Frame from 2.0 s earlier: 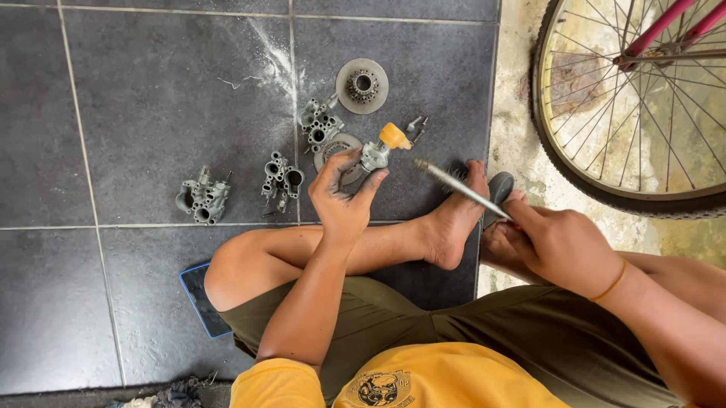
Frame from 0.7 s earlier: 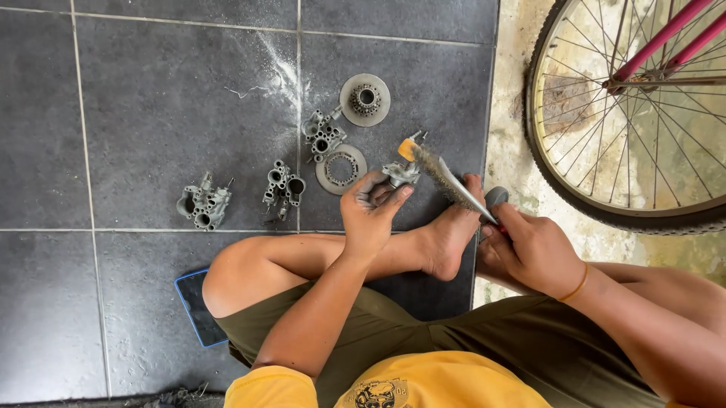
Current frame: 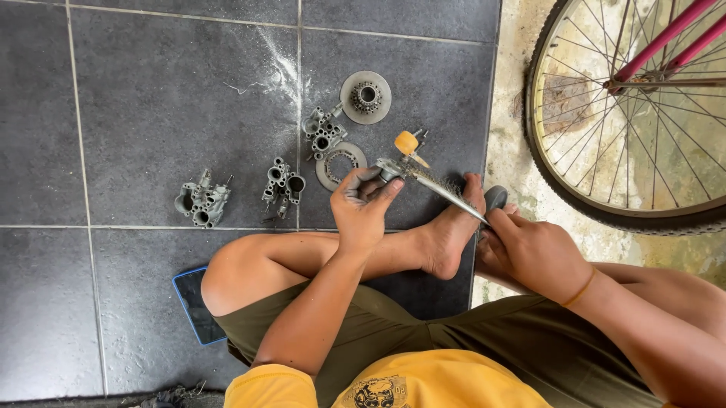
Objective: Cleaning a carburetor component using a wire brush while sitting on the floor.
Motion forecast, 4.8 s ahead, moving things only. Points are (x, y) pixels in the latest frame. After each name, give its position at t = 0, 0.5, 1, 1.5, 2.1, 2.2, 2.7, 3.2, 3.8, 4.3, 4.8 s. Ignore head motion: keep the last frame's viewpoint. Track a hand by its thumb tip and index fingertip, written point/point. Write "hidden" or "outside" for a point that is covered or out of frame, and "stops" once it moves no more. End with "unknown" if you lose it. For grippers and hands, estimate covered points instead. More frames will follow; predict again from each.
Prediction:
wire brush: (451, 197) (454, 201) (476, 202) (460, 202) (457, 189) (456, 189) (458, 190) (459, 197) (463, 202) (460, 203) (451, 202)
right hand: (492, 235)/(497, 225) (496, 243)/(500, 216) (511, 247)/(510, 221) (501, 244)/(507, 231) (500, 221)/(509, 205) (502, 221)/(508, 210) (496, 222)/(502, 214) (490, 231)/(499, 213) (497, 242)/(508, 205) (497, 248)/(507, 216) (492, 238)/(500, 236)

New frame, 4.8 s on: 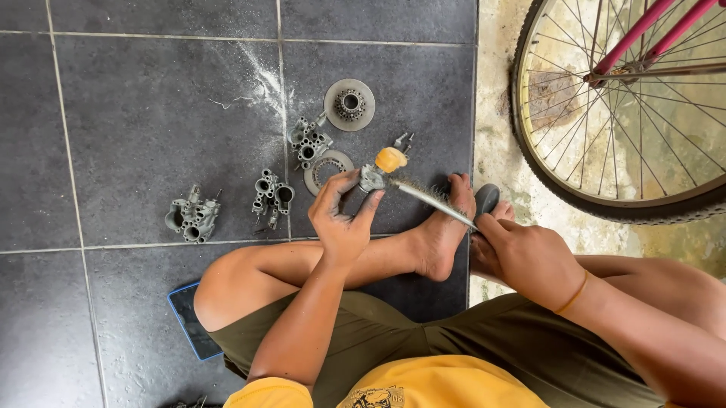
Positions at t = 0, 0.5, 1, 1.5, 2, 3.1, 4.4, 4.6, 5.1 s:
wire brush: (440, 204) (446, 201) (449, 196) (448, 204) (448, 199) (456, 201) (457, 191) (454, 192) (455, 209)
right hand: (482, 237)/(490, 235) (483, 236)/(492, 229) (484, 237)/(494, 218) (488, 241)/(496, 234) (493, 242)/(495, 214) (495, 241)/(501, 230) (503, 225)/(502, 201) (498, 233)/(500, 202) (497, 250)/(498, 227)

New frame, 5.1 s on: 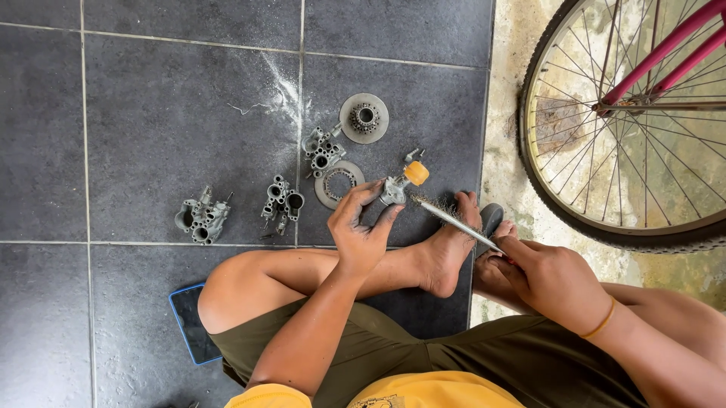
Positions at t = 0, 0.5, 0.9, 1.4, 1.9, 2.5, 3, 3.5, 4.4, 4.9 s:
carburetor part with orange float: (398, 187) (388, 176) (397, 187) (382, 173) (392, 176) (411, 194) (408, 198) (390, 189) (383, 187) (383, 190)
wire brush: (461, 224) (491, 214) (452, 211) (461, 217) (448, 208) (445, 219) (439, 217) (443, 216) (446, 221) (434, 221)
left hand: (402, 208)/(384, 190) (391, 200)/(374, 181) (405, 207)/(385, 194) (386, 192)/(369, 187) (396, 198)/(381, 192) (414, 211)/(401, 194) (409, 214)/(392, 204) (396, 205)/(378, 192) (380, 204)/(365, 193) (386, 209)/(369, 195)
right hand: (501, 266)/(502, 244) (524, 260)/(532, 252) (482, 254)/(485, 241) (487, 249)/(491, 242) (471, 237)/(472, 228) (470, 249)/(470, 236) (468, 241)/(470, 232) (476, 248)/(478, 239) (478, 254)/(487, 250) (467, 253)/(474, 248)

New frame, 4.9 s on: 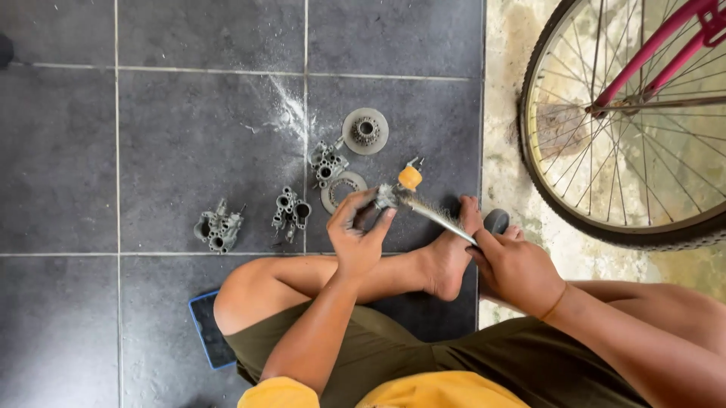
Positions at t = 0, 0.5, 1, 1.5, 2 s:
wire brush: (444, 221) (454, 211) (449, 216) (452, 216) (469, 225)
right hand: (476, 252)/(484, 247) (486, 248)/(496, 243) (484, 245)/(494, 242) (483, 249)/(492, 245) (494, 249)/(502, 244)

